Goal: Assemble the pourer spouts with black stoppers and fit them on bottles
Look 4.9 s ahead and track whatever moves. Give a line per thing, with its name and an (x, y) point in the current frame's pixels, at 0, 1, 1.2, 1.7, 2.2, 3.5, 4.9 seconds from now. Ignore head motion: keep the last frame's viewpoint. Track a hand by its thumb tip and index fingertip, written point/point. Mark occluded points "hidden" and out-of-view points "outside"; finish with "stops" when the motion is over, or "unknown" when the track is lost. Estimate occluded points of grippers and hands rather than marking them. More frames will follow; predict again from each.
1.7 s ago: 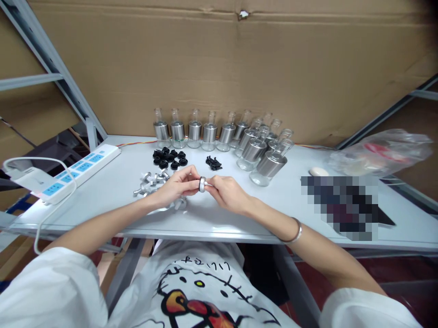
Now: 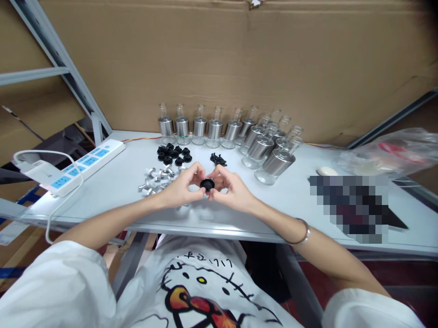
silver pourer spout with black stopper: (207, 184) (207, 176) (208, 174) (208, 179) (207, 179) (208, 173) (208, 174)
left hand: (205, 192)/(202, 181) (203, 186)/(200, 175) (208, 184)/(207, 170) (208, 189)/(215, 178) (205, 188)/(211, 183) (206, 184)/(211, 175) (207, 186)/(210, 173)
right hand: (210, 193)/(211, 183) (212, 183)/(211, 174) (212, 182)/(213, 172) (211, 188)/(212, 181) (227, 160)/(227, 161) (220, 166)/(221, 169) (208, 185)/(208, 165)

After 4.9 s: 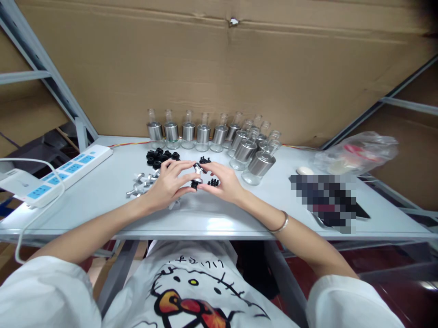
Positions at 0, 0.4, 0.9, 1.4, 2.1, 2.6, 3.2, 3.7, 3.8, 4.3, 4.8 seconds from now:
silver pourer spout with black stopper: (196, 178) (198, 178) (198, 179) (197, 178) (197, 180) (197, 179) (198, 179) (262, 126) (291, 114) (284, 136) (279, 156)
black tethered spout cap: (197, 165) (200, 167) (198, 168) (196, 168) (197, 170) (196, 168) (197, 169) (278, 116) (311, 103) (296, 129) (290, 144)
glass bottle with steel sleeve: (261, 163) (261, 163) (261, 163) (261, 163) (261, 163) (261, 163) (261, 163) (261, 163) (261, 163) (262, 164) (258, 187)
left hand: (195, 189)/(199, 177) (196, 191)/(200, 178) (196, 193)/(199, 179) (196, 191)/(199, 178) (197, 196)/(198, 182) (195, 192)/(198, 180) (195, 191)/(204, 180) (194, 188)/(204, 172) (194, 188)/(204, 173) (197, 192)/(208, 185) (228, 237)/(235, 219)
right hand: (197, 187)/(196, 169) (196, 184)/(204, 180) (197, 185)/(204, 184) (198, 186)/(205, 186) (198, 188)/(207, 191) (205, 179)/(205, 179) (203, 173)/(206, 184) (251, 132)/(249, 127) (281, 117)/(285, 107) (280, 137)/(281, 136) (278, 157)/(274, 153)

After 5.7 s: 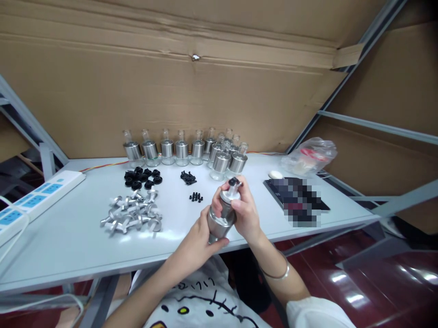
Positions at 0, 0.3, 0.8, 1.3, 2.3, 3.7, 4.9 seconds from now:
silver pourer spout with black stopper: (231, 193) (231, 193) (241, 185) (230, 192) (240, 198) (245, 150) (245, 150)
black tethered spout cap: (234, 182) (234, 181) (247, 172) (231, 181) (244, 190) (247, 144) (247, 144)
glass bottle with steel sleeve: (221, 219) (222, 220) (227, 215) (221, 219) (226, 222) (236, 171) (236, 171)
left hand: (227, 240)/(216, 206) (227, 239)/(216, 205) (226, 244)/(217, 203) (227, 241)/(214, 203) (227, 240)/(218, 206) (175, 183)/(181, 182) (188, 187)/(189, 186)
right hand: (229, 199)/(226, 190) (232, 198)/(225, 191) (245, 187)/(236, 183) (233, 198)/(222, 189) (240, 200)/(236, 197) (196, 177)/(194, 179) (202, 185)/(199, 185)

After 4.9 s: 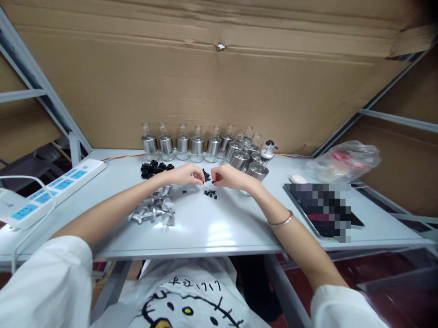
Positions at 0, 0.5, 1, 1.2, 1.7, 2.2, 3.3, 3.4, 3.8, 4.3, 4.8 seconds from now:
small black plug: hidden hidden hidden hidden hidden (195, 185) (204, 192) (205, 193) (205, 192) hidden hidden
left hand: (201, 184)/(202, 184) (201, 187)/(203, 188) (189, 183)/(193, 184) (187, 183)/(191, 186) (199, 188)/(200, 187) (190, 184)/(193, 182) (198, 193)/(201, 196) (200, 194)/(201, 196) (198, 195)/(201, 193) (209, 190)/(212, 195) (206, 191)/(210, 198)
right hand: (216, 183)/(214, 184) (219, 181)/(214, 183) (203, 182)/(199, 184) (204, 184)/(200, 183) (211, 185)/(205, 188) (213, 185)/(208, 187) (218, 189)/(216, 187) (222, 189)/(220, 188) (225, 190)/(220, 191) (219, 191)/(214, 191) (221, 191)/(217, 193)

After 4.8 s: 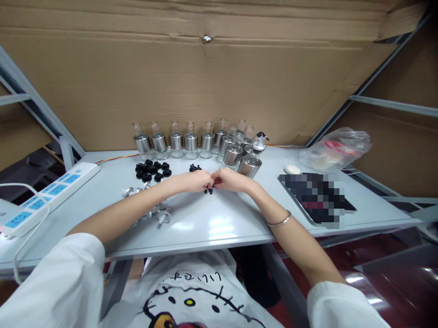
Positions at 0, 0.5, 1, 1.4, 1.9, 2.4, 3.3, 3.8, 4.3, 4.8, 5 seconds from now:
left hand: (202, 187)/(206, 193) (201, 186)/(201, 191) (203, 180)/(207, 182) (204, 180)/(208, 183) (205, 180)/(209, 184) (206, 180)/(207, 185) (202, 187)/(202, 187) (198, 177)/(200, 179) (193, 188)/(196, 187) (193, 191)/(195, 191) (193, 188)/(196, 191)
right hand: (217, 186)/(213, 188) (210, 187)/(208, 188) (215, 182)/(211, 184) (212, 184)/(209, 185) (217, 184)/(210, 187) (214, 191)/(207, 192) (216, 188)/(210, 190) (217, 180)/(210, 179) (205, 183)/(201, 185) (211, 183)/(206, 183) (214, 183)/(207, 185)

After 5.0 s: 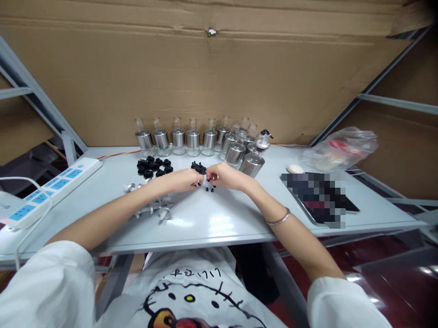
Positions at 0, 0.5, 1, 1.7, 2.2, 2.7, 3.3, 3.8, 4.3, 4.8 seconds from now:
small black plug: hidden hidden hidden (223, 190) (220, 186) (220, 186) (220, 186) (213, 182) hidden hidden
left hand: (194, 185)/(198, 188) (197, 179)/(199, 185) (200, 172)/(200, 173) (187, 180)/(187, 184) (197, 182)/(199, 185) (196, 184)/(199, 186) (200, 191)/(204, 179) (204, 192)/(208, 183) (203, 192)/(206, 181) (206, 193)/(206, 185)
right hand: (215, 180)/(208, 182) (215, 174)/(211, 177) (200, 172)/(198, 171) (226, 188)/(224, 191) (226, 183)/(221, 187) (225, 184)/(218, 182) (221, 194)/(218, 189) (213, 191)/(212, 186) (212, 191)/(209, 184) (213, 190)/(210, 188)

